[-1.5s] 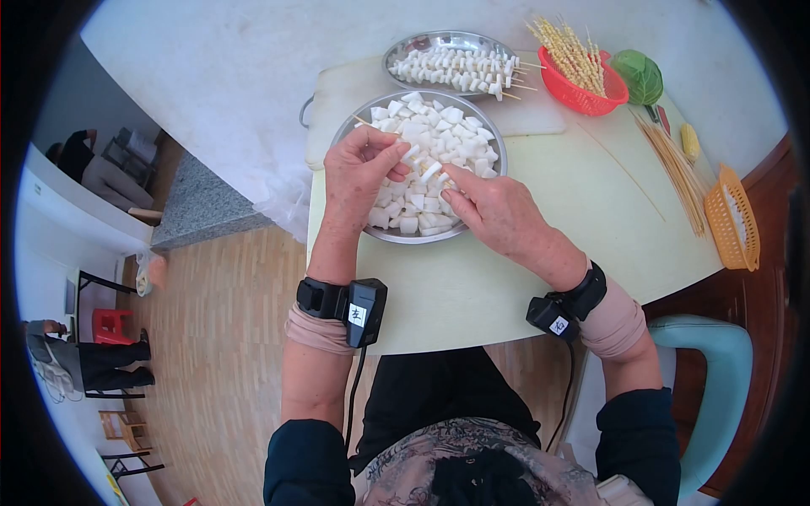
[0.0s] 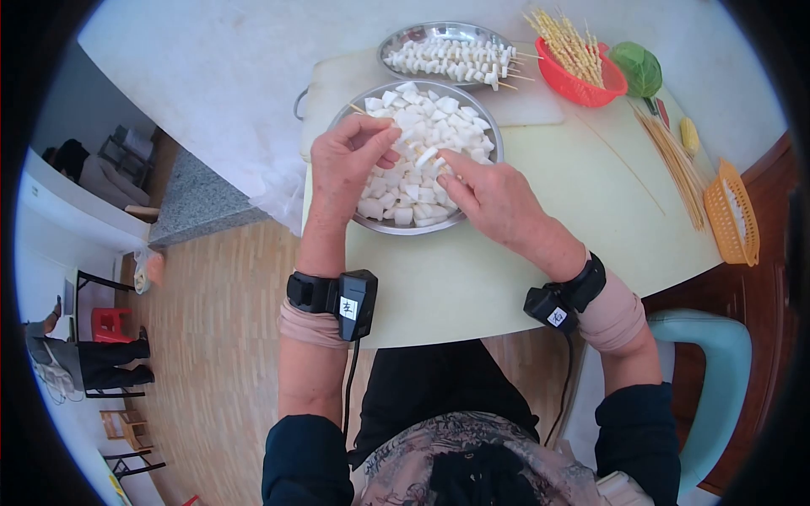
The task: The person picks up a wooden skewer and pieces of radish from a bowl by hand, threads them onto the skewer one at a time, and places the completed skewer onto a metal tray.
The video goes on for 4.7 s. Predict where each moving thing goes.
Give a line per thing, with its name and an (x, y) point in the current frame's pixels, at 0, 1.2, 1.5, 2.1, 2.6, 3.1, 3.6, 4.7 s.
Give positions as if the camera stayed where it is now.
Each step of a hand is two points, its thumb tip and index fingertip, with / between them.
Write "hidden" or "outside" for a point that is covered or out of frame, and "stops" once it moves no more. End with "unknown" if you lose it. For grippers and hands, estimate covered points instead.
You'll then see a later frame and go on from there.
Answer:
wooden skewer with radish pieces: (404, 142) (413, 111) (413, 112) (396, 145) stops
white radish piece: (391, 130) (402, 102) (401, 103) (381, 137) (378, 144) (378, 143) (379, 145) (383, 139)
white radish piece: hidden (407, 211) (410, 209) (330, 115) (317, 113) (321, 112) (322, 113) (335, 109)
left hand: (395, 133)/(393, 126) (395, 219)/(413, 204) (400, 212)/(412, 203) (331, 119)/(328, 111) (315, 119)/(311, 111) (318, 118)/(314, 110) (321, 117)/(315, 107) (344, 115)/(333, 102)
right hand: (447, 182)/(445, 159) (457, 161)/(456, 133) (455, 162)/(455, 134) (446, 185)/(441, 162) stops

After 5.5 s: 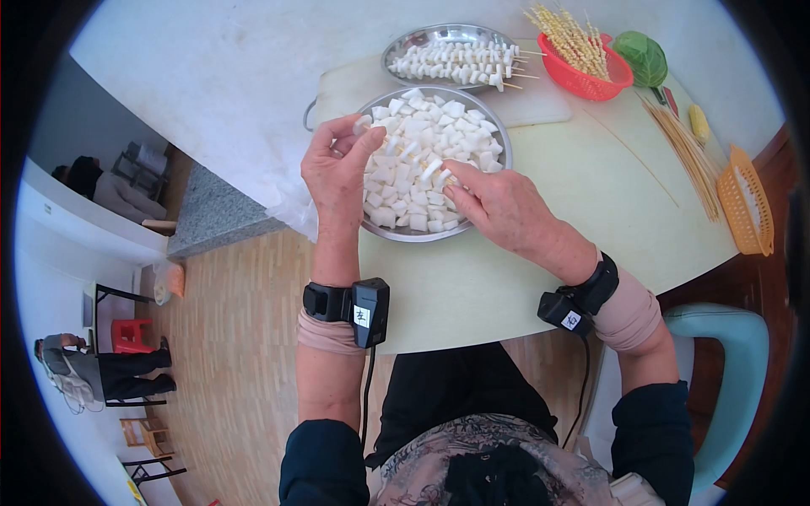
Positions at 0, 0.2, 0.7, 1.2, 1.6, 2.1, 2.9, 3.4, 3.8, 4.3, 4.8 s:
wooden skewer with radish pieces: (405, 152) (406, 151) (406, 148) (406, 149) (421, 121) (427, 100) (410, 133) (398, 160) stops
white radish piece: (392, 147) (392, 147) (393, 142) (394, 144) (410, 112) (415, 94) (397, 123) (387, 152) stops
white radish piece: (362, 124) (371, 130) (379, 130) (383, 133) (396, 101) (401, 79) (381, 112) (370, 144) stops
white radish piece: hidden hidden hidden hidden hidden (428, 162) (348, 123) (328, 125) stops
left hand: (375, 130)/(363, 121) (379, 133)/(369, 125) (385, 132)/(377, 125) (385, 133)/(379, 129) (386, 122)/(384, 111) (425, 169)/(422, 157) (342, 129)/(346, 119) (322, 131)/(324, 122) stops

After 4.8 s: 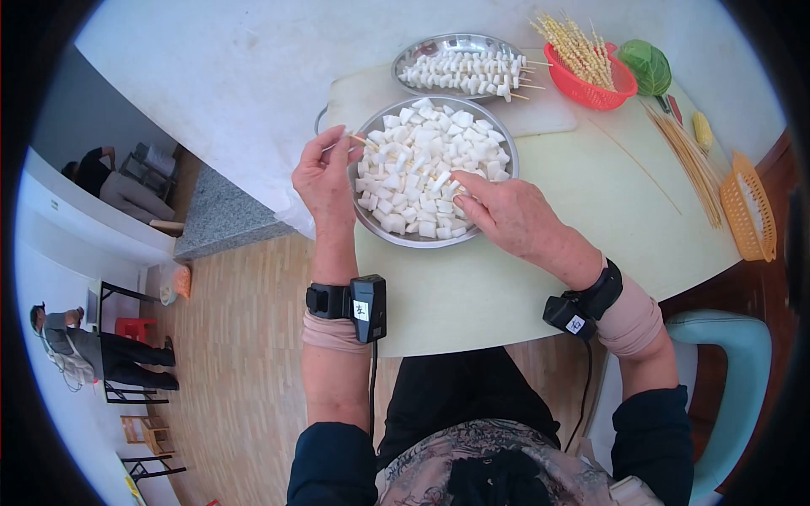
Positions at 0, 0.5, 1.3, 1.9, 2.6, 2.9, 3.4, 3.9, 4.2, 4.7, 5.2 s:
white radish piece: (385, 153) (386, 152) (381, 147) (380, 150) (381, 154) (384, 151) (386, 146) stops
white radish piece: (346, 132) (349, 131) (341, 126) (342, 129) (346, 131) (348, 130) (354, 130) (358, 130) (362, 129) (375, 132) (373, 134)

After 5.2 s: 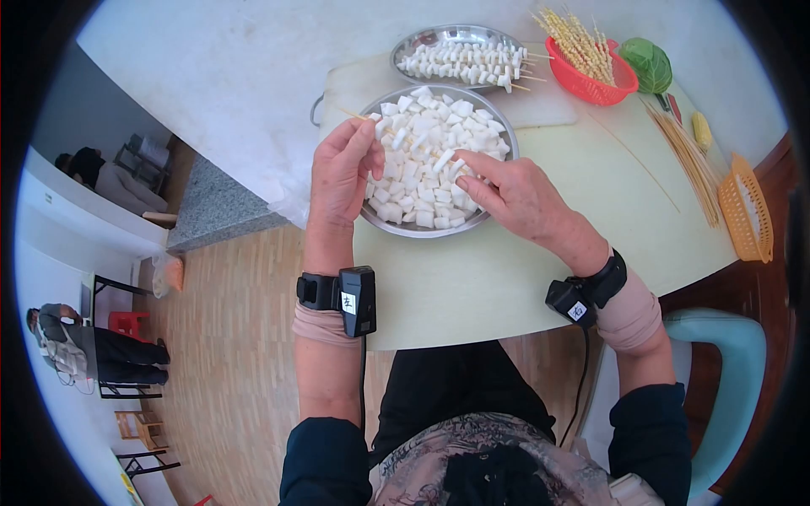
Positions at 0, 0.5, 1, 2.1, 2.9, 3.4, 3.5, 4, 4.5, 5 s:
wooden skewer with radish pieces: (408, 142) (410, 142) (409, 147) (414, 155) (415, 157) (432, 128) (437, 120) (429, 104) (453, 92) (460, 91)
white radish piece: (382, 128) (384, 127) (376, 131) (377, 146) hidden hidden hidden hidden hidden hidden
white radish piece: (371, 121) (373, 122) (364, 126) (366, 139) (376, 145) (389, 126) (398, 122) (414, 98) (431, 75) hidden
left hand: (365, 122)/(378, 128) (369, 121)/(383, 127) (360, 123)/(371, 130) (363, 131)/(369, 145) (376, 134)/(377, 142) (383, 126)/(392, 130) (390, 130)/(396, 133) (390, 127)/(395, 137) (374, 81)/(376, 81) (418, 92)/(417, 96)
right hand: (465, 182)/(458, 161) (464, 182)/(459, 160) (468, 181)/(458, 160) (464, 186)/(458, 164) (472, 182)/(463, 160) (491, 148)/(485, 123) (491, 149)/(486, 121) (491, 151)/(484, 120) (502, 136)/(501, 111) (506, 137)/(506, 111)

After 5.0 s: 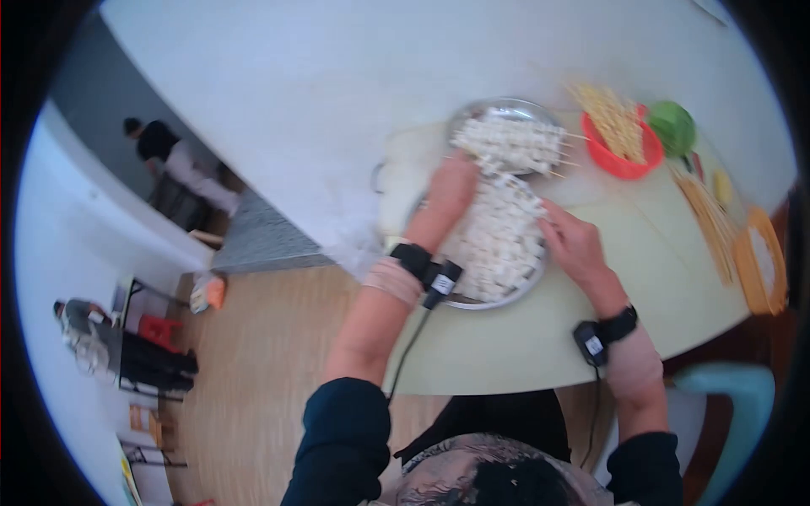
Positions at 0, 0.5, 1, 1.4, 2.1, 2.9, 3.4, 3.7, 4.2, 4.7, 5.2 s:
wooden skewer with radish pieces: (506, 182) (503, 187) (469, 218) (476, 226) (476, 229) (477, 230) (476, 231) (478, 233) (479, 227) (483, 213) (482, 215)
white radish piece: hidden hidden (420, 199) (416, 198) (420, 200) (422, 202) (433, 204) (437, 204) (440, 203) (445, 193) (443, 195)
left hand: (471, 174)/(469, 176) (460, 179)/(457, 176) (417, 203)/(416, 194) (415, 202)/(412, 192) (419, 205)/(415, 198) (421, 206)/(418, 198) (431, 207)/(428, 201) (436, 208)/(431, 202) (437, 208)/(436, 201) (451, 257)/(449, 246) (437, 243)/(437, 231)
right hand: (542, 224)/(543, 201) (539, 228)/(538, 203) (519, 254)/(512, 228) (518, 256)/(514, 235) (522, 255)/(522, 238) (520, 257)/(523, 243) (513, 263)/(519, 252) (512, 263)/(519, 254) (516, 257)/(514, 241) (525, 244)/(522, 231) (523, 246)/(522, 234)

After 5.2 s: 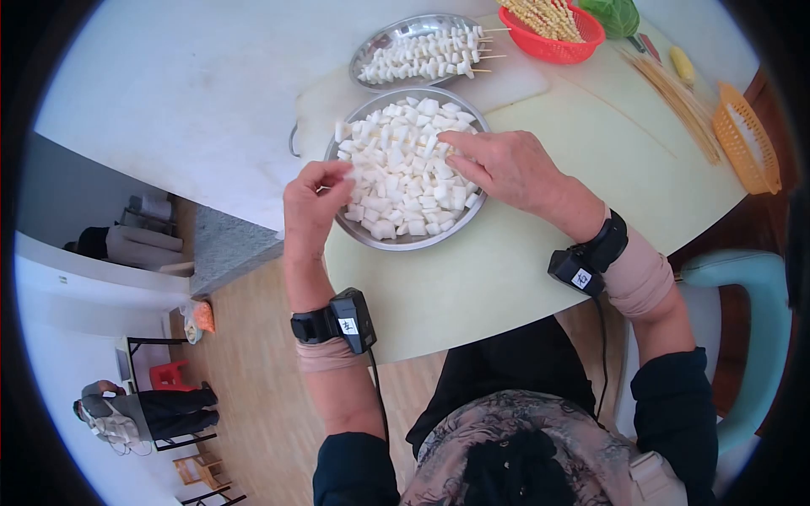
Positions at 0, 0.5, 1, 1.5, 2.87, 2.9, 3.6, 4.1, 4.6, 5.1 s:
wooden skewer with radish pieces: (394, 138) (391, 159) (391, 158) (393, 158) (382, 152) (382, 152) (382, 154) (391, 120) (391, 124) (386, 136)
white radish piece: (340, 132) (340, 155) (341, 153) (344, 152) (334, 145) (333, 146) (333, 148) (338, 111) (337, 116) (335, 131)
white radish piece: (348, 175) (322, 150) (319, 149) (329, 148) (325, 140) (325, 141) (325, 144) (325, 108) (324, 114) (322, 129)
white radish piece: hidden hidden hidden hidden hidden hidden hidden (394, 156) (372, 148) (318, 150)
left hand: (359, 188)/(356, 174) (320, 155)/(316, 149) (319, 156)/(315, 151) (328, 153)/(321, 148) (313, 155)/(312, 143) (314, 155)/(312, 143) (318, 153)/(318, 142) (398, 167)/(387, 153) (378, 158)/(372, 149) (322, 155)/(320, 145)
right hand: (456, 159)/(451, 145) (453, 173)/(449, 155) (454, 173)/(450, 155) (455, 173)/(455, 161) (451, 170)/(440, 149) (450, 171)/(440, 150) (451, 170)/(441, 148) (456, 150)/(450, 127) (456, 152)/(448, 129) (453, 161)/(444, 137)

